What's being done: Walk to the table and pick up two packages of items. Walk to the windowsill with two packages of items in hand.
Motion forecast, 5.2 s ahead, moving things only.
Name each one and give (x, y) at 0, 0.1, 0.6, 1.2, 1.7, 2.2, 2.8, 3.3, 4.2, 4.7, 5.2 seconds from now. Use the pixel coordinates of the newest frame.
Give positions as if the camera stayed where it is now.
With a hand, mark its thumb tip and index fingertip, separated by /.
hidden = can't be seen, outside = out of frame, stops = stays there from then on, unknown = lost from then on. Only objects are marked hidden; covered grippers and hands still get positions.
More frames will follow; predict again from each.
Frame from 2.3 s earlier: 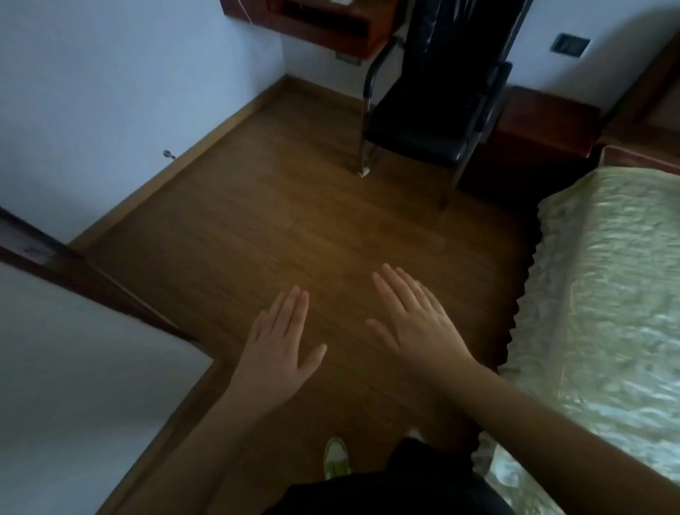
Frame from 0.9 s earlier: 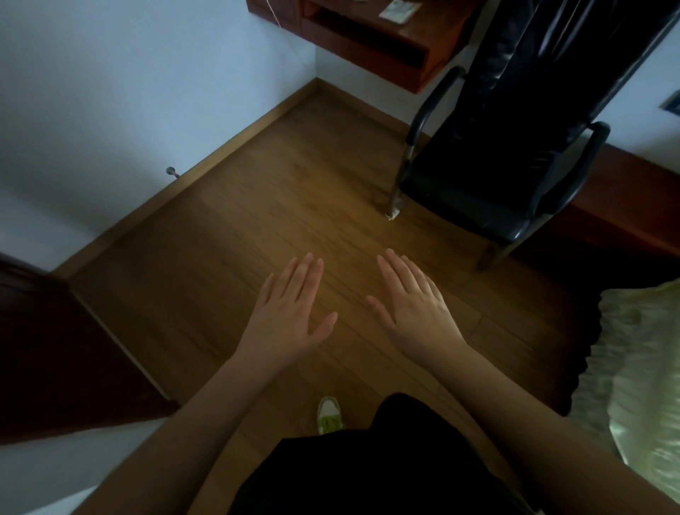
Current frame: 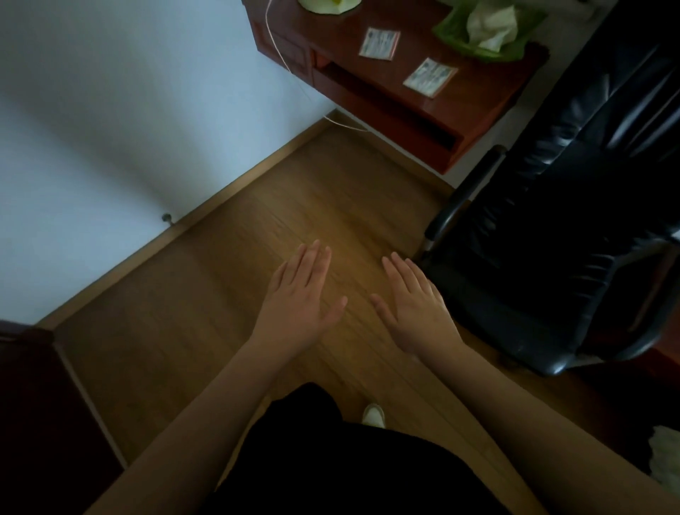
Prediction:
white packet with red stripe: (379, 44) (379, 44) (379, 44) (379, 44) (379, 44) (382, 43) (383, 61) (379, 50) (397, 44) (410, 102) (396, 184)
white packet with red stripe: (430, 76) (430, 76) (430, 76) (430, 76) (430, 76) (430, 76) (427, 93) (435, 85) (433, 85) (401, 156) (339, 250)
left hand: (344, 293)/(326, 243) (341, 260)/(324, 214) (324, 119)/(322, 92) (381, 41)/(378, 18) (371, 25)/(374, 17) (374, 38)/(376, 40) (379, 50)/(369, 58) (371, 34)/(369, 32) (397, 27)/(406, 31) (420, 83)/(422, 92) (411, 169)/(409, 182)
right hand: (370, 291)/(386, 254) (360, 264)/(376, 228) (347, 132)/(367, 109) (385, 41)/(399, 31) (382, 41)/(395, 32) (409, 61)/(425, 56) (429, 76)/(456, 91) (444, 74)/(447, 79) (439, 72)/(440, 76) (403, 141)/(407, 149) (334, 239)/(340, 244)

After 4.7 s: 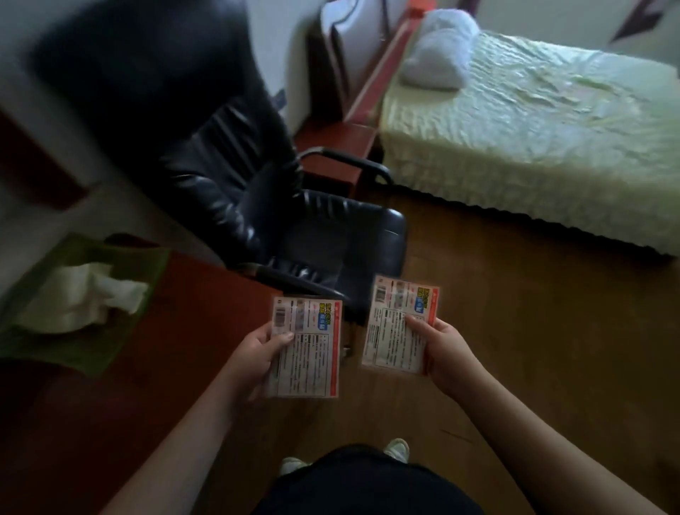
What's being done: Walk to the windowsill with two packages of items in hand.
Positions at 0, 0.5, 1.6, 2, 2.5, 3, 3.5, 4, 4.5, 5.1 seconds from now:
white packet with red stripe: (304, 347) (457, 309) (629, 253) outside outside outside outside outside outside outside
white packet with red stripe: (401, 325) (551, 340) outside outside outside outside outside outside outside outside
left hand: (290, 335)/(300, 330) (457, 291)/(462, 292) (641, 236)/(640, 244) outside outside outside outside outside outside outside
right hand: (408, 318)/(400, 317) (564, 339)/(553, 335) outside outside outside outside outside outside outside outside

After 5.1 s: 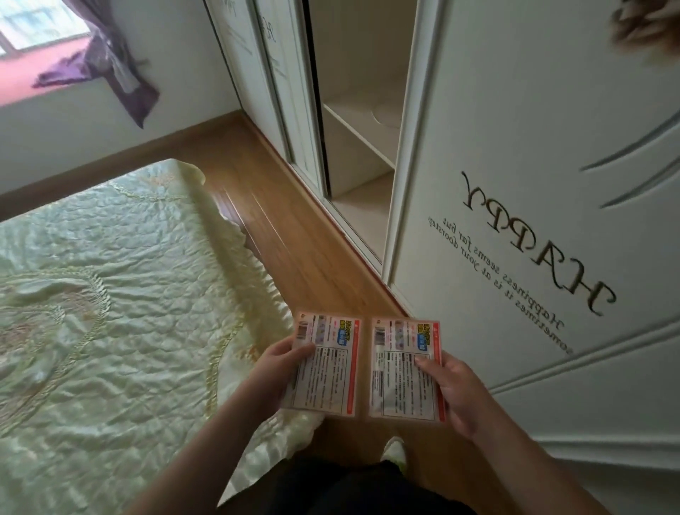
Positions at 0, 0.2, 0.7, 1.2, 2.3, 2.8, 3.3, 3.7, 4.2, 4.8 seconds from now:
white packet with red stripe: (323, 364) (325, 324) (285, 237) (246, 171) (173, 87) (159, 73) (149, 39) (124, 38) (89, 34) (37, 38)
white packet with red stripe: (406, 370) (403, 320) (337, 221) (296, 157) (218, 83) (200, 68) (183, 37) (153, 34) (107, 28) (56, 32)
left hand: (312, 347)/(320, 349) (314, 310)/(322, 312) (274, 228)/(280, 230) (236, 164)/(242, 166) (164, 85)/(169, 84) (151, 70)/(157, 71) (141, 35)/(146, 37) (117, 33)/(122, 38) (82, 29)/(88, 35) (29, 36)/(33, 39)
right hand: (416, 358)/(406, 355) (413, 311)/(403, 310) (342, 213)/(336, 215) (300, 148)/(296, 152) (218, 76)/(217, 80) (201, 62)/(200, 66) (183, 32)/(183, 36) (152, 29)/(152, 33) (104, 24)/(104, 28) (54, 28)/(52, 32)

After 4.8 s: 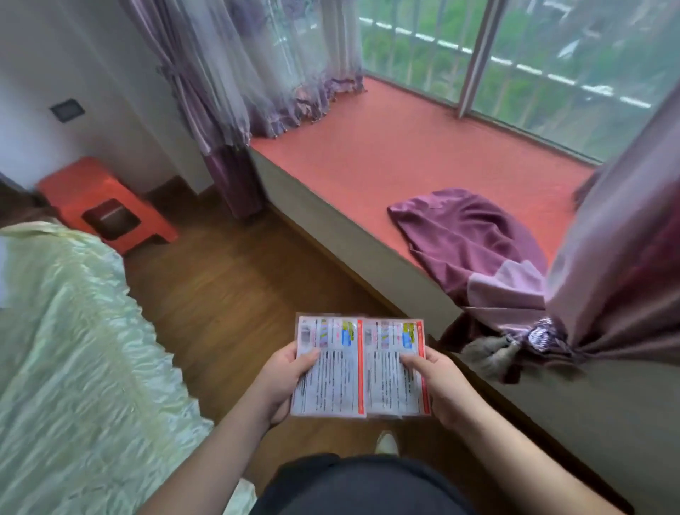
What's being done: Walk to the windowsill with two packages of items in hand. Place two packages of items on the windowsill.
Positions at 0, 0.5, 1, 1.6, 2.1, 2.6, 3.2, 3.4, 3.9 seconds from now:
white packet with red stripe: (328, 365) (283, 274) (236, 193) (276, 134) (287, 112) (285, 116) (304, 151) (310, 156) (310, 155)
white packet with red stripe: (394, 367) (333, 267) (296, 197) (311, 141) (315, 123) (310, 128) (326, 160) (326, 165) (328, 170)
left hand: (319, 351)/(327, 349) (275, 261)/(279, 258) (230, 182)/(235, 180) (274, 126)/(278, 126) (287, 105)/(292, 105) (284, 109)/(290, 111) (305, 146)/(308, 148) (310, 150)/(313, 152) (309, 144)/(310, 147)
right hand: (403, 354)/(392, 353) (340, 254)/(329, 256) (305, 188)/(297, 188) (318, 133)/(313, 136) (323, 117)/(319, 118) (319, 126)/(317, 125) (334, 158)/(333, 159) (334, 163)/(334, 164) (337, 168)/(342, 173)

